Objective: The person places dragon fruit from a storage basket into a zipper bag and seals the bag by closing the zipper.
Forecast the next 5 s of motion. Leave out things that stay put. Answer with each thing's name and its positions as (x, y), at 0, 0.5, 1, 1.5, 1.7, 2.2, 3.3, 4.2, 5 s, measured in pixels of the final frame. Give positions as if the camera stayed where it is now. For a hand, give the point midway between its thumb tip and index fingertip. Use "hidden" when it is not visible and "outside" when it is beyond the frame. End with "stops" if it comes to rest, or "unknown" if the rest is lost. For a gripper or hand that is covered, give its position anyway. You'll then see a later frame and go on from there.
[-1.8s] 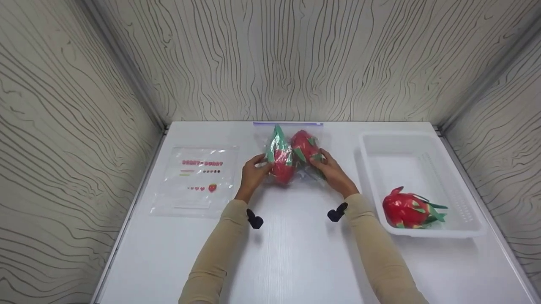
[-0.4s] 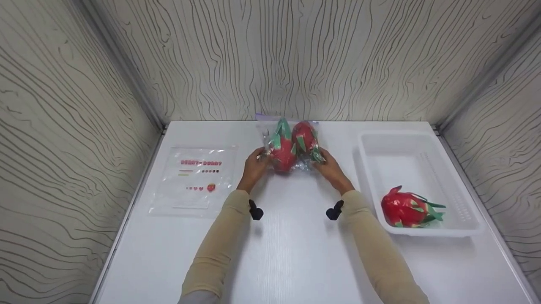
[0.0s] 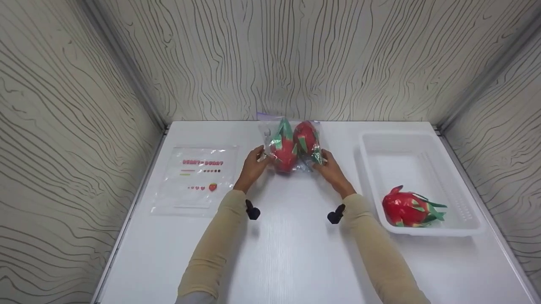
clear zipper bag with strawberry print: (196, 179) (196, 179) (196, 179) (196, 179) (196, 179) (196, 179) (206, 177) (215, 186) (216, 178)
left hand: (274, 158) (264, 164) (243, 168) (218, 173) (210, 174) (191, 182) (179, 191) (185, 191) (184, 189)
right hand: (324, 164) (327, 166) (299, 175) (274, 184) (267, 187) (256, 191) (249, 196) (254, 194) (256, 186)

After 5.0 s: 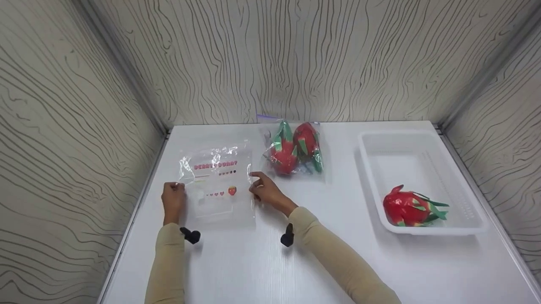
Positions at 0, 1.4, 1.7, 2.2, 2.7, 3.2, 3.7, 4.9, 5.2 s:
clear zipper bag with strawberry print: (216, 181) (233, 166) (241, 166) (248, 165) (255, 171) (262, 167) (267, 164) (266, 157) (267, 157)
left hand: (186, 192) (203, 175) (209, 172) (216, 167) (223, 161) (230, 150) (244, 149) (275, 149) (276, 149)
right hand: (257, 188) (274, 170) (277, 163) (287, 160) (295, 151) (302, 150) (297, 159) (285, 164) (281, 169)

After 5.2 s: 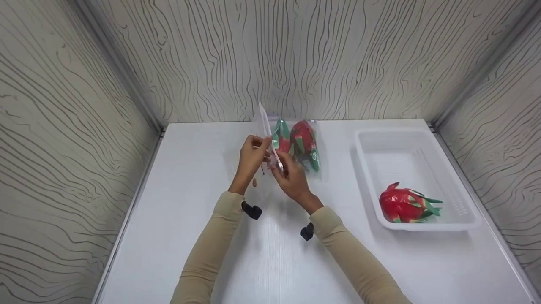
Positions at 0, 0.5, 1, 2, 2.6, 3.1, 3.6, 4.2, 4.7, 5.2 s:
clear zipper bag with strawberry print: (265, 155) (265, 160) (267, 161) (271, 166) (266, 166) (262, 164) stops
left hand: (274, 147) (274, 150) (278, 154) (281, 161) (264, 162) (249, 163) (247, 161) (252, 159) (248, 158) (253, 158)
right hand: (279, 167) (282, 169) (285, 162) (286, 163) (291, 164) (296, 162) (296, 163) (291, 165) (294, 164) (289, 164)

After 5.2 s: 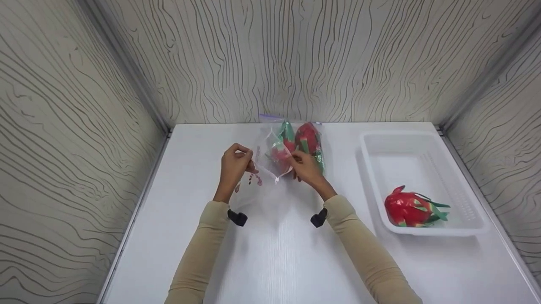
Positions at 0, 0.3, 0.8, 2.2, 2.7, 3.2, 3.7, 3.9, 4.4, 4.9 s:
right hand: (293, 165) (292, 164) (300, 157) (336, 150) (350, 149) (363, 150) (373, 152) (377, 153) (383, 157) (392, 161)

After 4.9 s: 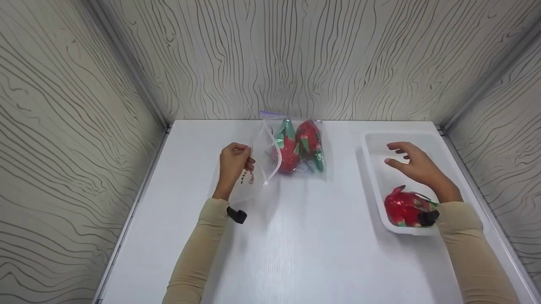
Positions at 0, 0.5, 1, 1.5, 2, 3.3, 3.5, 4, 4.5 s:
right hand: (393, 161) (398, 168) (402, 175) (407, 184) (409, 192) (410, 211) stops

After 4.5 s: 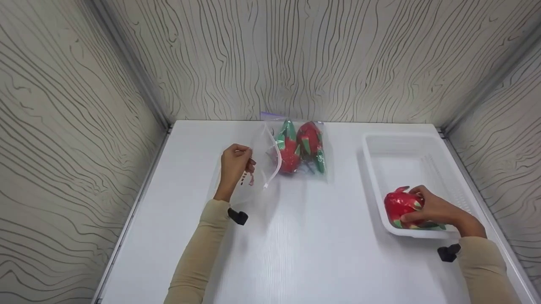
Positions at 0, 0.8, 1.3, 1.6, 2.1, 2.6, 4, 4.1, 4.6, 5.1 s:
single red dragon fruit: (407, 209) (407, 202) (407, 196) (408, 192) (406, 186) (405, 182) (404, 168) (403, 167) (399, 162) (389, 156)
right hand: (410, 214) (408, 208) (409, 201) (410, 197) (408, 190) (408, 187) (407, 172) (406, 171) (401, 165) (391, 161)

